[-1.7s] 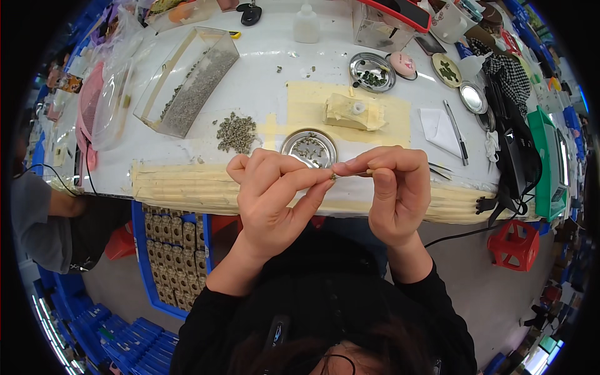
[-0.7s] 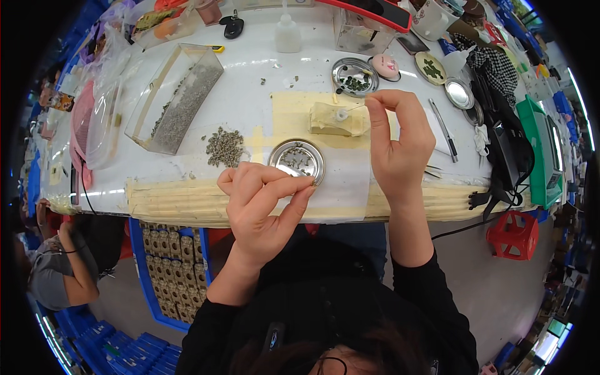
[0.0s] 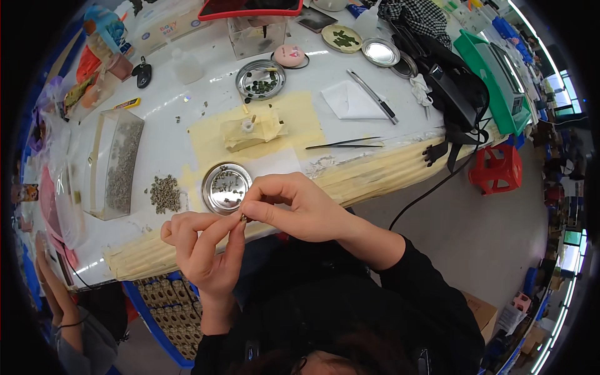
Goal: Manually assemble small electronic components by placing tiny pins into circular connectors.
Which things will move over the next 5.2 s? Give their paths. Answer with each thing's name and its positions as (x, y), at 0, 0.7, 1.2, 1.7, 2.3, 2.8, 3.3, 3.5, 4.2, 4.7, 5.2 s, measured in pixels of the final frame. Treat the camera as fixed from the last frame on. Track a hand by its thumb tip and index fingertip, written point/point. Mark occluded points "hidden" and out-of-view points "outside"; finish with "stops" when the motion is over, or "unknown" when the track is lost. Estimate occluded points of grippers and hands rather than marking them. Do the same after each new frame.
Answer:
tiny round metal connector: (244, 217) (245, 207) (255, 206) (258, 203) (257, 204) stops
left hand: (241, 223)/(238, 214) (239, 216)/(236, 208) (245, 216)/(243, 206) (250, 218)/(247, 206) stops
right hand: (245, 211)/(246, 216) (261, 198)/(256, 192) (259, 207)/(254, 202) (262, 201)/(263, 199) (259, 204)/(258, 203) (261, 201)/(257, 207) (260, 199)/(256, 205) (259, 200)/(253, 208) (258, 206)/(261, 203) (261, 207)/(259, 210) (260, 208)/(258, 208)

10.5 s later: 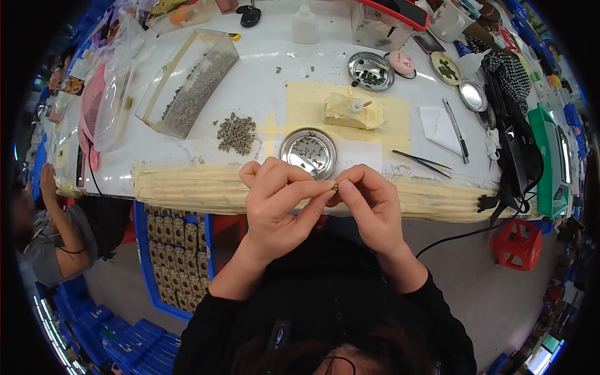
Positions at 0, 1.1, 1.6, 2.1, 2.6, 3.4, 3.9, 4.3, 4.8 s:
tiny round metal connector: (336, 187) (331, 180) (334, 183) (334, 184) (334, 187) (333, 184) (334, 184) (328, 180) (325, 177)
left hand: (325, 195)/(330, 186) (317, 187)/(324, 179) (321, 189)/(328, 181) (322, 192)/(329, 183) (321, 195)/(330, 182) (320, 192)/(329, 181) (322, 192)/(329, 182) (315, 186)/(319, 178) (318, 185)/(316, 178)
right hand: (341, 185)/(334, 188) (336, 190)/(337, 178) (338, 188)/(337, 180) (338, 190)/(338, 180) (336, 189)/(331, 183) (334, 188)/(332, 181) (334, 189)/(331, 182) (337, 187)/(333, 176) (331, 187)/(336, 175)

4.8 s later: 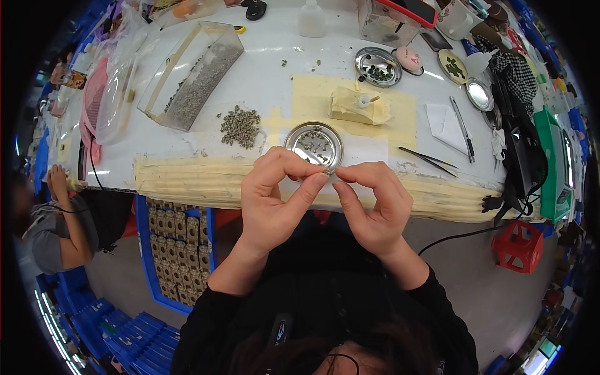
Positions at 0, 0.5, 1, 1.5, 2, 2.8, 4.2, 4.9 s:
tiny round metal connector: (330, 172) (332, 176) (311, 162) (300, 151) (250, 120) hidden hidden hidden
left hand: (322, 180)/(321, 173) (325, 183)/(323, 178) (307, 169)/(306, 167) (295, 155)/(295, 149) (246, 127)/(243, 126) (259, 129)/(255, 125) (322, 177)/(323, 167) (319, 180)/(319, 172)
right hand: (336, 183)/(342, 170) (335, 184)/(341, 177) (345, 178)/(351, 171) (352, 175)/(355, 171) (352, 173)/(354, 169) (350, 173)/(353, 168) (332, 177)/(336, 170) (337, 175)/(331, 171)

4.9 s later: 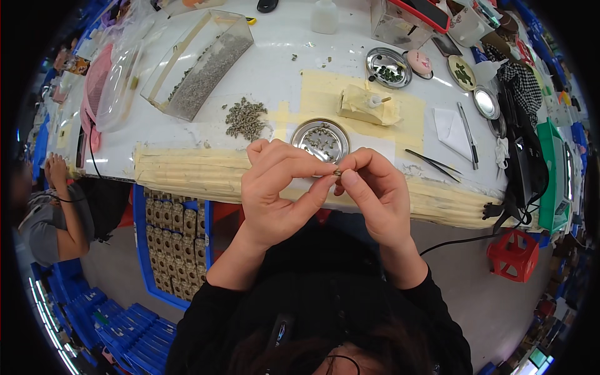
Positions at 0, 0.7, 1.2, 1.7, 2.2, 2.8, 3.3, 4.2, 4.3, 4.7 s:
thin needle applicator with yellowish handle: (384, 99) (384, 99) (384, 99) (384, 99) (385, 98) (368, 166) stops
tiny round metal connector: (337, 173) (338, 170) (338, 169) (339, 170) (331, 160) (342, 169) stops
left hand: (326, 178)/(326, 170) (326, 177)/(330, 170) (321, 176)/(326, 168) (325, 177)/(329, 170) (317, 169)/(321, 163) (325, 177)/(333, 169) stops
right hand: (345, 174)/(338, 169) (343, 177)/(337, 170) (342, 179)/(335, 169) (362, 165)/(359, 157) (386, 105)/(392, 97) (390, 162)/(383, 151) (383, 162)/(378, 152) stops

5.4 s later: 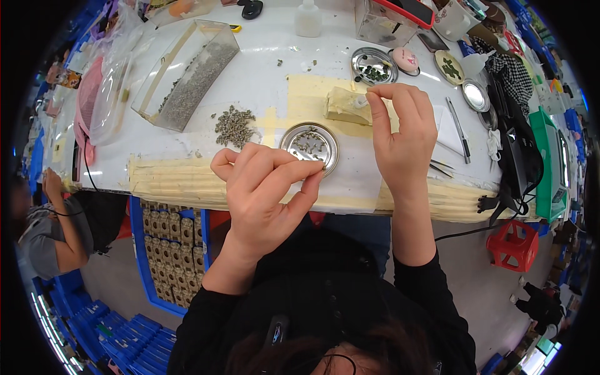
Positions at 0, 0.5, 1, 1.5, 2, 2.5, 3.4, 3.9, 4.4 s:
tiny round metal connector: (324, 168) (333, 176) (333, 178) (331, 176) (330, 177) (336, 183) (336, 179) (329, 175) (334, 181)
left hand: (308, 175)/(315, 166) (316, 183)/(323, 174) (319, 186)/(323, 178) (314, 182)/(320, 175) (319, 185)/(322, 177) (324, 189)/(324, 184) (321, 187)/(325, 180) (316, 184)/(321, 178) (321, 188)/(324, 182)
right hand: (372, 96)/(378, 88) (339, 174)/(329, 173) (337, 176)/(333, 175) (334, 182)/(334, 170) (332, 182)/(336, 176) (339, 178)/(330, 180) (337, 178)/(328, 181) (331, 177)/(335, 174) (351, 175)/(334, 179)

